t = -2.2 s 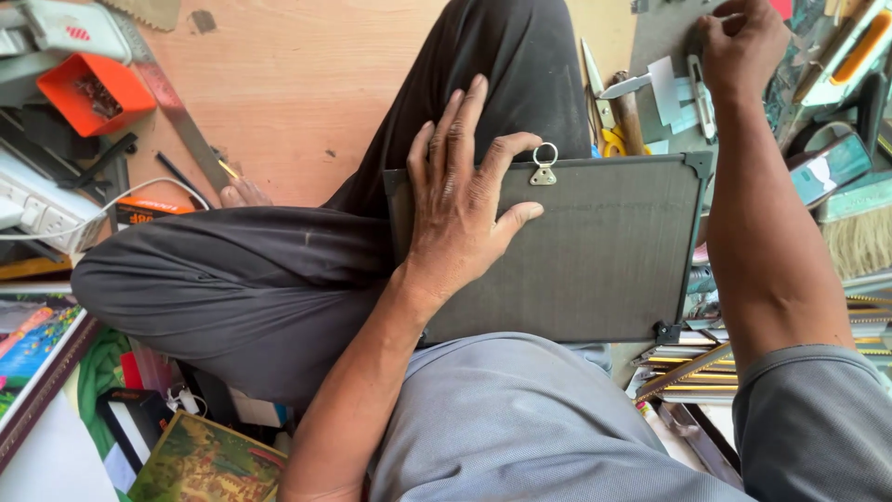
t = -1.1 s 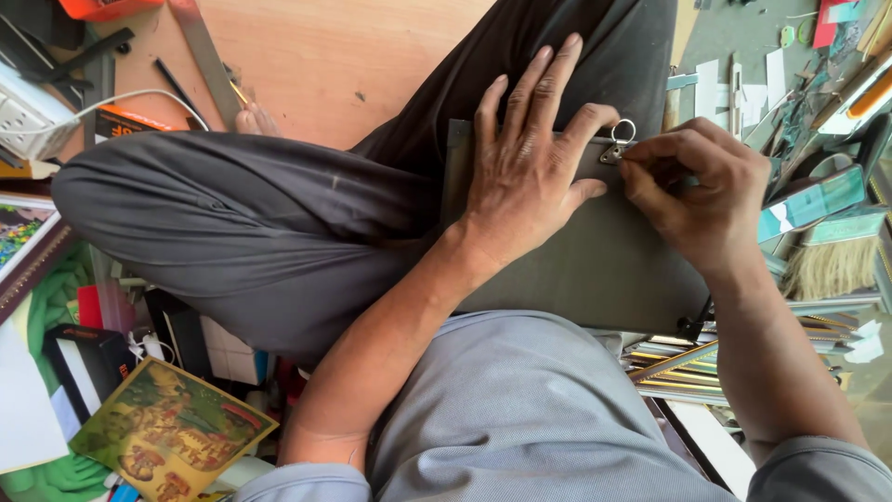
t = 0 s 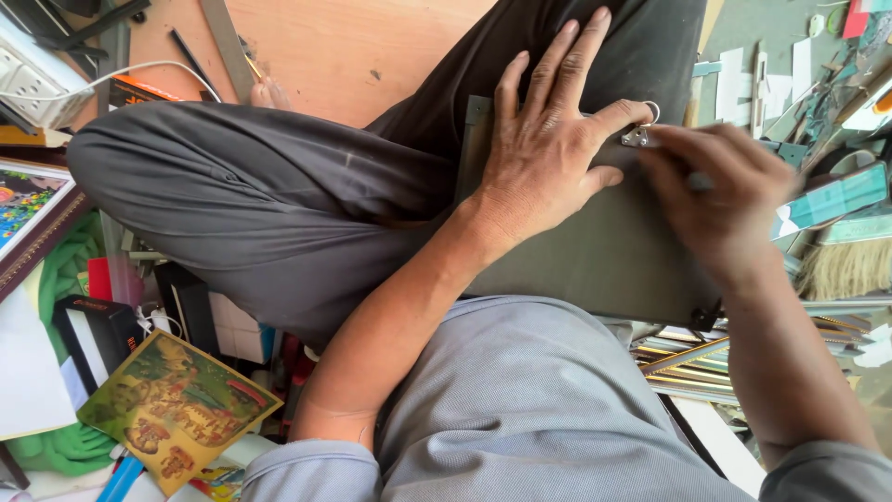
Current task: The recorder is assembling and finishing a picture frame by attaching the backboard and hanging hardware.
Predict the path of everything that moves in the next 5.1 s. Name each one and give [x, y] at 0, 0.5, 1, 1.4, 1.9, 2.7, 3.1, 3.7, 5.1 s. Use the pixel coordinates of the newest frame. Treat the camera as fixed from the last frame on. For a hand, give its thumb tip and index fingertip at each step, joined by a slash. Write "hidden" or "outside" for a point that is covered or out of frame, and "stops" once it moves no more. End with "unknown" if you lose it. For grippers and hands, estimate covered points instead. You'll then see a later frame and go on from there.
black picture frame with dark backboard: [606, 223] [618, 219] [617, 225] [616, 211] [617, 215] [619, 217] [617, 219] [622, 214] [630, 226]
metal ring hanger: [640, 130] [641, 126] [649, 139] [646, 123] [650, 129] [655, 122] [653, 123] [649, 129] [655, 143]
wooden-handled hammer: [694, 98] [694, 98] [694, 98] [694, 98] [694, 98] [694, 98] [694, 98] [694, 98] [828, 257]
left hand: [617, 176]/[645, 109] [617, 174]/[649, 70] [622, 175]/[632, 45] [626, 169]/[640, 65] [634, 174]/[659, 85] [630, 178]/[658, 113] [629, 178]/[655, 114] stops
right hand: [669, 143]/[678, 141] [784, 170]/[780, 158] [608, 132]/[620, 121] [733, 118]/[755, 124] [675, 145]/[687, 141] [640, 148]/[650, 140] [638, 148]/[651, 144] [867, 147]/[846, 144] [828, 257]/[818, 263]

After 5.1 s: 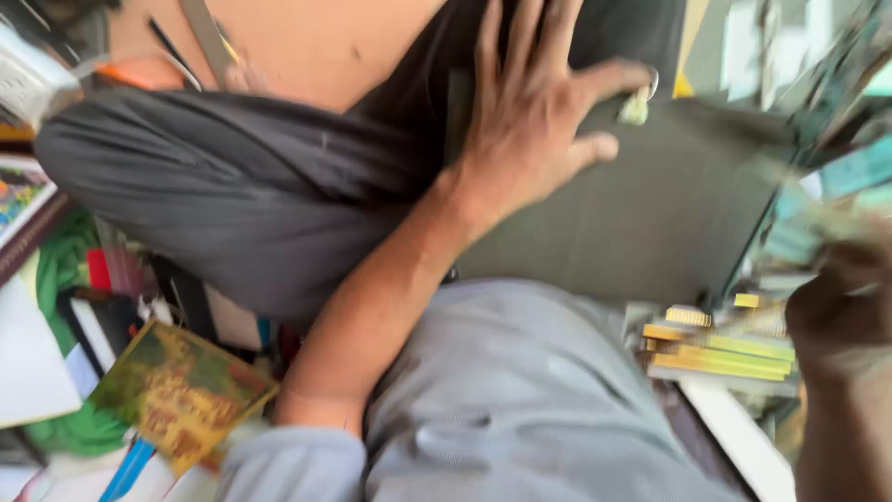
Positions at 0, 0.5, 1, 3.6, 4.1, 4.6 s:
black picture frame with dark backboard: [613, 195] [607, 189] [602, 195] [619, 198] [571, 195] [589, 277]
metal ring hanger: [637, 102] [623, 94] [634, 108] hidden hidden [619, 241]
wooden-handled hammer: [825, 216] [731, 73] stops
left hand: [605, 137]/[629, 72] [604, 136]/[620, 85] [618, 116]/[632, 98] [621, 106]/[625, 111] [582, 123]/[575, 93] [478, 252]/[452, 210]
right hand: [825, 217]/[815, 223] [749, 174]/[760, 166] [643, 252]/[650, 232] unknown

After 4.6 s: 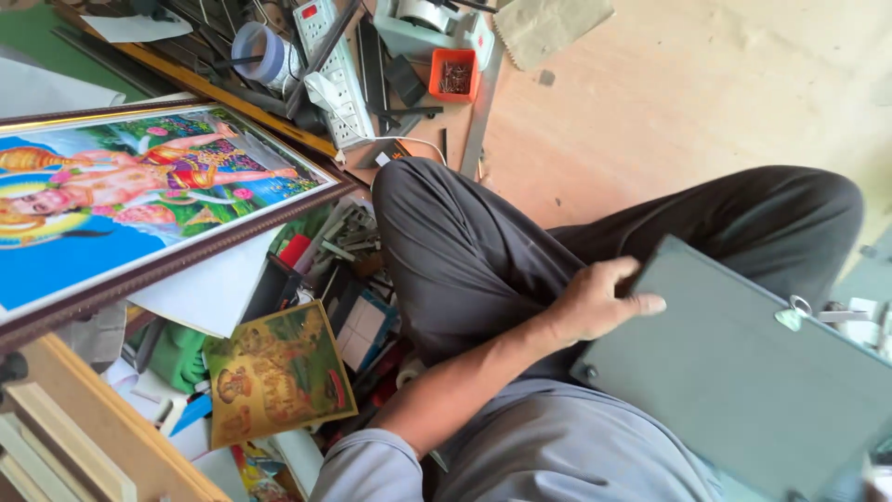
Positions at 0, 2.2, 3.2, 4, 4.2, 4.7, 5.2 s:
black picture frame with dark backboard: [739, 370] outside stops
metal ring hanger: [792, 314] outside outside hidden hidden hidden hidden
left hand: [660, 311]/[644, 286] outside [494, 46]/outside [490, 50]/[490, 6] [496, 54]/[496, 8] [525, 99]/[543, 59] [515, 120]/[529, 86]
right hand: [805, 488]/[823, 456] outside outside [647, 238]/[654, 219] [645, 239]/[651, 220] [643, 248]/[650, 229] [644, 262]/[653, 232]

